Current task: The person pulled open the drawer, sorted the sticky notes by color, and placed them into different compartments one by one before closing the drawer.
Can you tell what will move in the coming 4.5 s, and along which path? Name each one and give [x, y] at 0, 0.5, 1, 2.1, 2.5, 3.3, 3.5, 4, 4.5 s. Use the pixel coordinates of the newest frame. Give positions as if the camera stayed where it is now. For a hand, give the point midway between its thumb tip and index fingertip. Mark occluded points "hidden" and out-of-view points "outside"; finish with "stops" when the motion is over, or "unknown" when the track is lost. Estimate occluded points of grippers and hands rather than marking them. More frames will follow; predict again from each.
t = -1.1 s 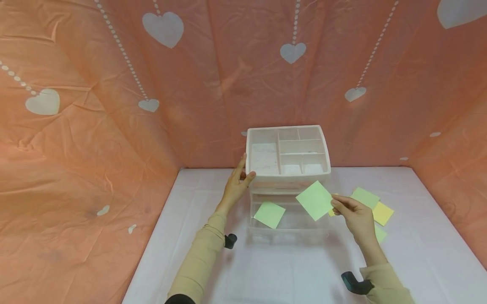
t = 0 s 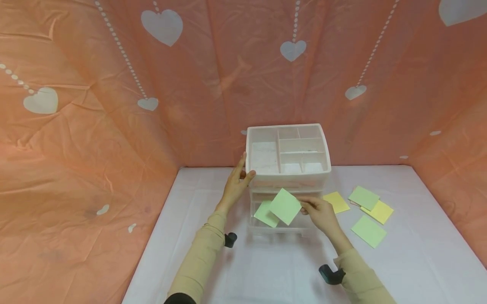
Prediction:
right hand: [297, 201] [295, 202] [293, 203] [295, 206] [294, 202] [323, 194] [336, 196] [362, 210] [375, 223]

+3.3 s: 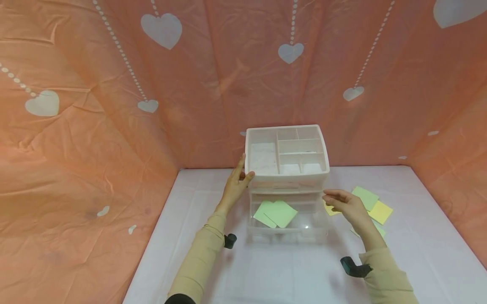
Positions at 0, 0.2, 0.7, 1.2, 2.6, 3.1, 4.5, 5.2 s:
green sticky note pad: [377, 231] [377, 231] [377, 231] [377, 231] [369, 232] [370, 228] [352, 200] [323, 197]
right hand: [322, 195] [334, 196] [361, 210] [374, 223] [376, 236] [378, 232] [361, 202] [330, 196]

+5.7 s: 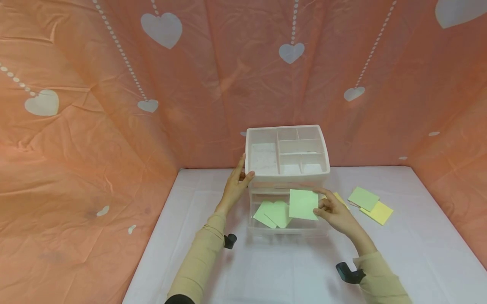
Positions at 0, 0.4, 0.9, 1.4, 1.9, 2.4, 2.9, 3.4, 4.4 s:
green sticky note pad: [304, 204] [296, 208] [293, 212] [291, 214] stops
right hand: [311, 200] [301, 202] [298, 205] [298, 207] [297, 207] [305, 205] [332, 196] [362, 192] [365, 202]

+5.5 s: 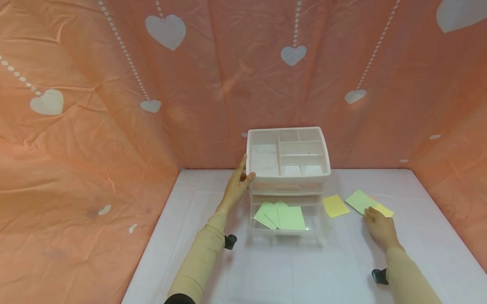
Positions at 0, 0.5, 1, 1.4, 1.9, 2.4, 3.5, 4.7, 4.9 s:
green sticky note pad: [361, 202] [362, 207] [360, 207] [362, 208] [363, 208] [366, 208] [349, 200] [312, 209] [309, 211]
right hand: [363, 212] [369, 214] [369, 214] [374, 215] [376, 214] [380, 214] [364, 201] [324, 205] [321, 206]

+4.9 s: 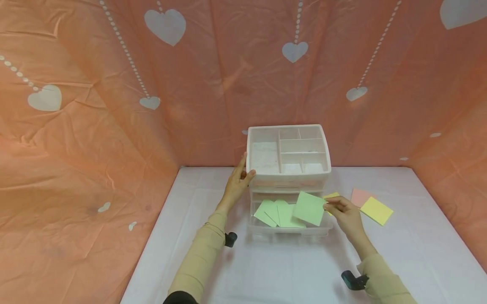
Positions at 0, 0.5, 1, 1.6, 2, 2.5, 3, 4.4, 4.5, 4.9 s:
green sticky note pad: [310, 209] [305, 213] [302, 215] [299, 212] [299, 212] [299, 212] [299, 212] [299, 212] [299, 212] hidden
clear plastic drawer: [288, 218] [288, 218] [288, 218] [288, 218] [288, 218] [288, 218] [288, 218] [286, 204] [286, 202] [285, 198]
right hand: [321, 204] [315, 206] [314, 206] [316, 208] [308, 217] [291, 238] [287, 237] [287, 206] [287, 204] [286, 197]

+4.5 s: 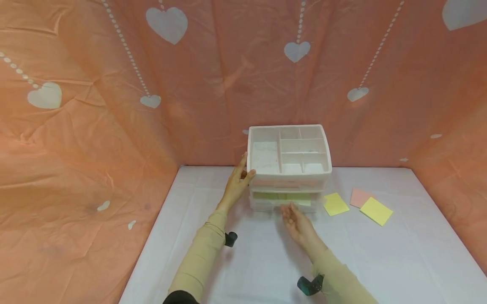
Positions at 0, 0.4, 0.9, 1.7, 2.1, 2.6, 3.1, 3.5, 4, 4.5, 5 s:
clear plastic drawer: hidden [284, 207] [284, 207] [284, 207] [284, 208] [285, 211] [286, 216] [287, 222] [288, 225] stops
right hand: [287, 204] [286, 197] [286, 196] [288, 202] [288, 204] [289, 211] [290, 222] [291, 230] [293, 238] [294, 240] [300, 232]

